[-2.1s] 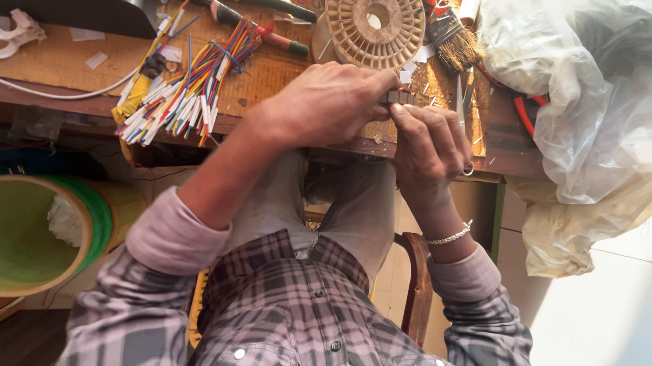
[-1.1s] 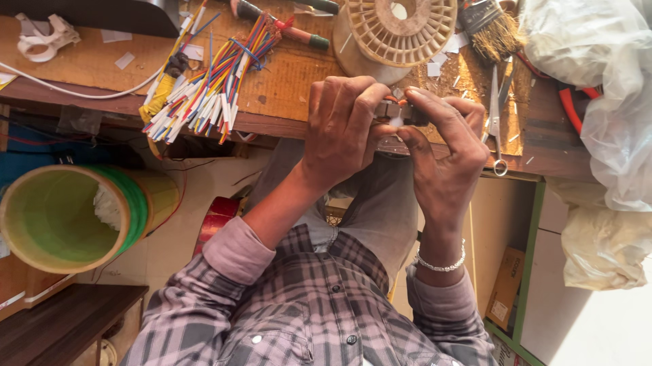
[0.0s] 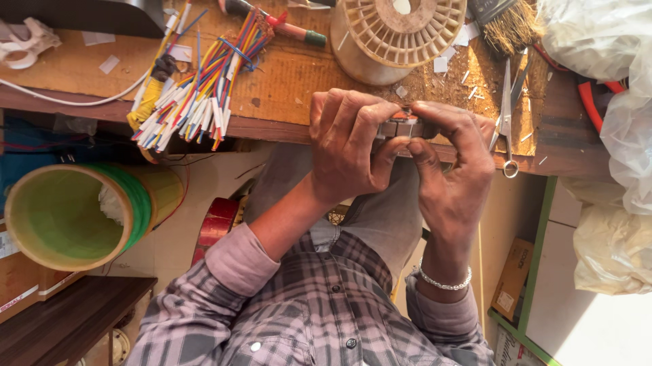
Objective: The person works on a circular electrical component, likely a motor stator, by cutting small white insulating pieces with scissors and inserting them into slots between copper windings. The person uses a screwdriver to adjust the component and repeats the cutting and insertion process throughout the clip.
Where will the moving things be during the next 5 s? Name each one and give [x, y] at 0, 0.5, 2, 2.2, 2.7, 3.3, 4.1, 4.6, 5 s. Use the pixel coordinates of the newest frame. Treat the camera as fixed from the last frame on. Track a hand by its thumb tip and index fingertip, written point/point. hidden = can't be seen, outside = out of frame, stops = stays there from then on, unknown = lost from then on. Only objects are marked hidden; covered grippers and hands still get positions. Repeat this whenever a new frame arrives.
round motor stator with copper windings: [401, 128] [395, 110] [411, 88] [411, 79] [392, 91] stops
steel scissors: [504, 124] [504, 124] [504, 124] [504, 124] [509, 133] [497, 135] [405, 223] [406, 224] [416, 219]
small white insulating piece: hidden hidden hidden hidden hidden [426, 155] [403, 174] [401, 176] [403, 161]
left hand: [409, 136]/[390, 107] [387, 143]/[396, 84] [416, 102]/[436, 52] [413, 86]/[430, 35] [441, 169]/[439, 112] [415, 159]/[421, 150] [402, 166]/[402, 164] [399, 168]/[399, 167] [396, 159]/[398, 154]
right hand: [399, 137]/[419, 114] [396, 125]/[420, 92] [470, 81]/[468, 61] [455, 99]/[447, 84] [488, 164]/[531, 151] [484, 181]/[515, 152] [396, 266]/[383, 236] [401, 267]/[384, 242] [406, 266]/[393, 251]

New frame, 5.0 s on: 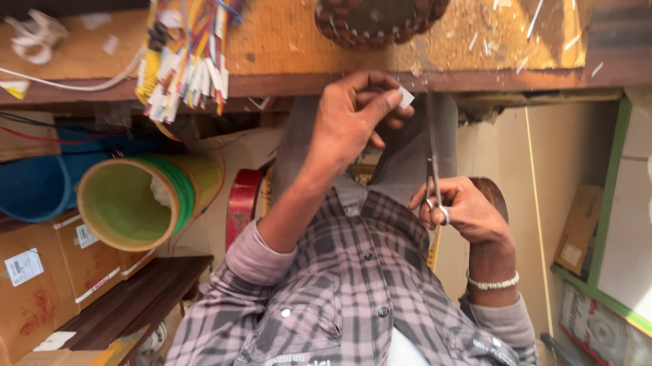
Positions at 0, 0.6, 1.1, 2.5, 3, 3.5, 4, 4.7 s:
steel scissors: [433, 166] [418, 168] [413, 161] [536, 13] stops
small white insulating piece: [405, 98] [414, 105] [413, 103] [399, 103] [394, 110] [396, 113] [407, 114] [386, 130]
left hand: [396, 96]/[399, 90] [405, 103]/[409, 96] [407, 99]/[408, 94] [386, 106]/[388, 98] [382, 119]/[381, 107] [385, 123]/[383, 112] [402, 116]/[401, 103] [379, 131]/[381, 125]
right hand: [427, 218]/[414, 206] [404, 230]/[388, 195] [404, 224]/[391, 194] [403, 106]/[408, 95] [404, 106]/[404, 111] [403, 114]/[408, 104] [411, 124]/[420, 110] [387, 128]/[399, 128]

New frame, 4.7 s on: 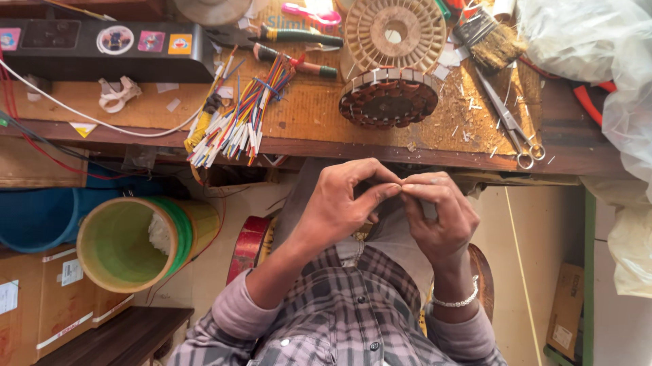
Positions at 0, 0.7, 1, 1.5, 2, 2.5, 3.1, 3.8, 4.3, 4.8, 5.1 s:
round motor stator with copper windings: [388, 98] [388, 98] [388, 98] [388, 98] [388, 98] [402, 98] [393, 93] [396, 96] [409, 93] stops
small white insulating piece: [400, 187] [402, 185] [402, 177] [417, 189] [425, 170] [425, 80] [407, 88] [397, 101] [402, 96] stops
left hand: [396, 187]/[397, 183] [393, 184]/[390, 179] [392, 183]/[394, 176] [409, 201]/[415, 179] [416, 182]/[411, 162] [400, 104]/[406, 56] [406, 101]/[396, 26] [390, 105]/[391, 78] [404, 106]/[394, 80] [407, 105]/[388, 86] [406, 103]/[385, 88]
right hand: [400, 186]/[411, 186] [403, 181]/[409, 179] [404, 178]/[410, 172] [429, 187]/[428, 183] [434, 166]/[438, 164] [434, 76]/[439, 74] [418, 92]/[419, 82] [407, 102]/[410, 101] [412, 100]/[405, 95] [405, 98]/[401, 95] [404, 93]/[397, 94]

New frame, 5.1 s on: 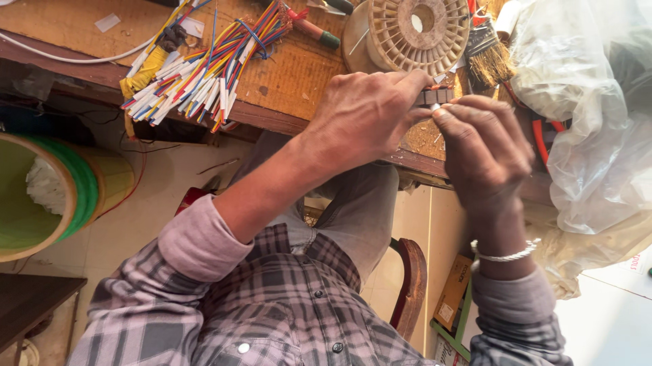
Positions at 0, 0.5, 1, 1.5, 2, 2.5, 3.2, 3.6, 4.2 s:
round motor stator with copper windings: [430, 97] [426, 102] [428, 127] [415, 125] [416, 131] [414, 117] [429, 100] [436, 98] [437, 95]
small white insulating piece: [435, 107] [427, 110] [420, 135] [415, 134] [414, 138] hidden hidden hidden hidden
left hand: [431, 114]/[412, 90] [419, 118]/[418, 86] [414, 138]/[424, 106] [417, 139]/[417, 99] [417, 141]/[414, 106] [404, 124]/[401, 94] [423, 117]/[451, 66] [428, 109]/[453, 70] [438, 113]/[468, 78]
right hand: [438, 105]/[436, 106] [430, 115]/[426, 111] [412, 136]/[448, 102] [410, 136]/[433, 100] [416, 137]/[432, 108] [403, 133]/[445, 99] [424, 112]/[470, 86] [431, 124]/[454, 103] [441, 122]/[447, 110]

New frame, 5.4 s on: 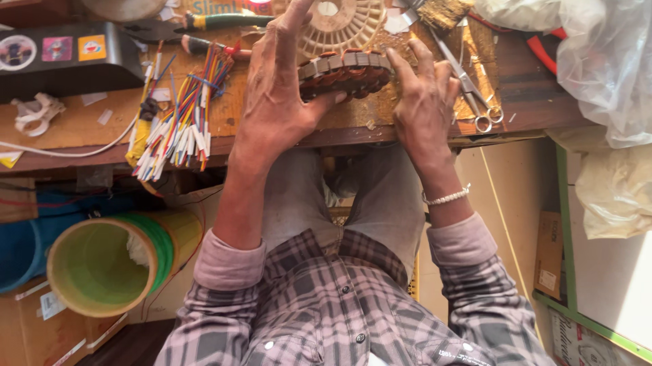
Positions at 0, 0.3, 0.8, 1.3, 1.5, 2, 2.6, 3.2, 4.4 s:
steel scissors: [467, 85] [467, 85] [460, 99] [458, 101] [476, 109] [404, 200] [394, 196] [406, 187] [388, 205]
small white insulating piece: hidden [392, 112] [386, 131] [365, 150] [366, 153] [396, 150] [386, 151] [377, 155] [385, 163]
left hand: [344, 97]/[301, 7] [343, 119]/[303, 67] [383, 155]/[388, 126] [354, 152]/[360, 142] [359, 155]/[363, 144] [396, 143]/[398, 140] [386, 143]/[386, 143] [369, 151]/[370, 145] [382, 157]/[384, 155]
right hand: [409, 79]/[396, 52] [427, 132]/[405, 100] [474, 141]/[487, 120] [473, 148]/[497, 115] [470, 155]/[496, 119] [400, 250]/[383, 220] [389, 247]/[378, 225] [391, 237]/[381, 211] [379, 261]/[366, 227]

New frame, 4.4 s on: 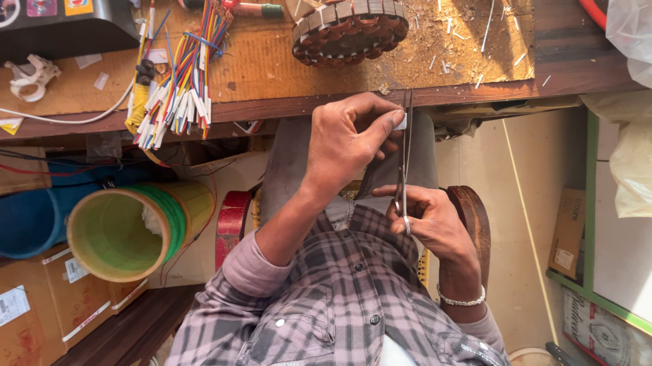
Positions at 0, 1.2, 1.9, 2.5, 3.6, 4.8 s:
steel scissors: [403, 171] [511, 50] [501, 33] stops
small white insulating piece: [400, 121] [370, 121] [361, 135] [353, 125] [368, 126] [358, 146]
left hand: [398, 114]/[400, 113] [358, 119]/[364, 112] [353, 135]/[355, 131] [349, 125]/[352, 127] [353, 136]/[357, 119] [352, 146]/[355, 141]
right hand: [390, 230]/[379, 195] [514, 102]/[544, 87] [366, 138]/[367, 127] [357, 128]/[359, 121] [369, 122]/[381, 115] [356, 142]/[372, 141]

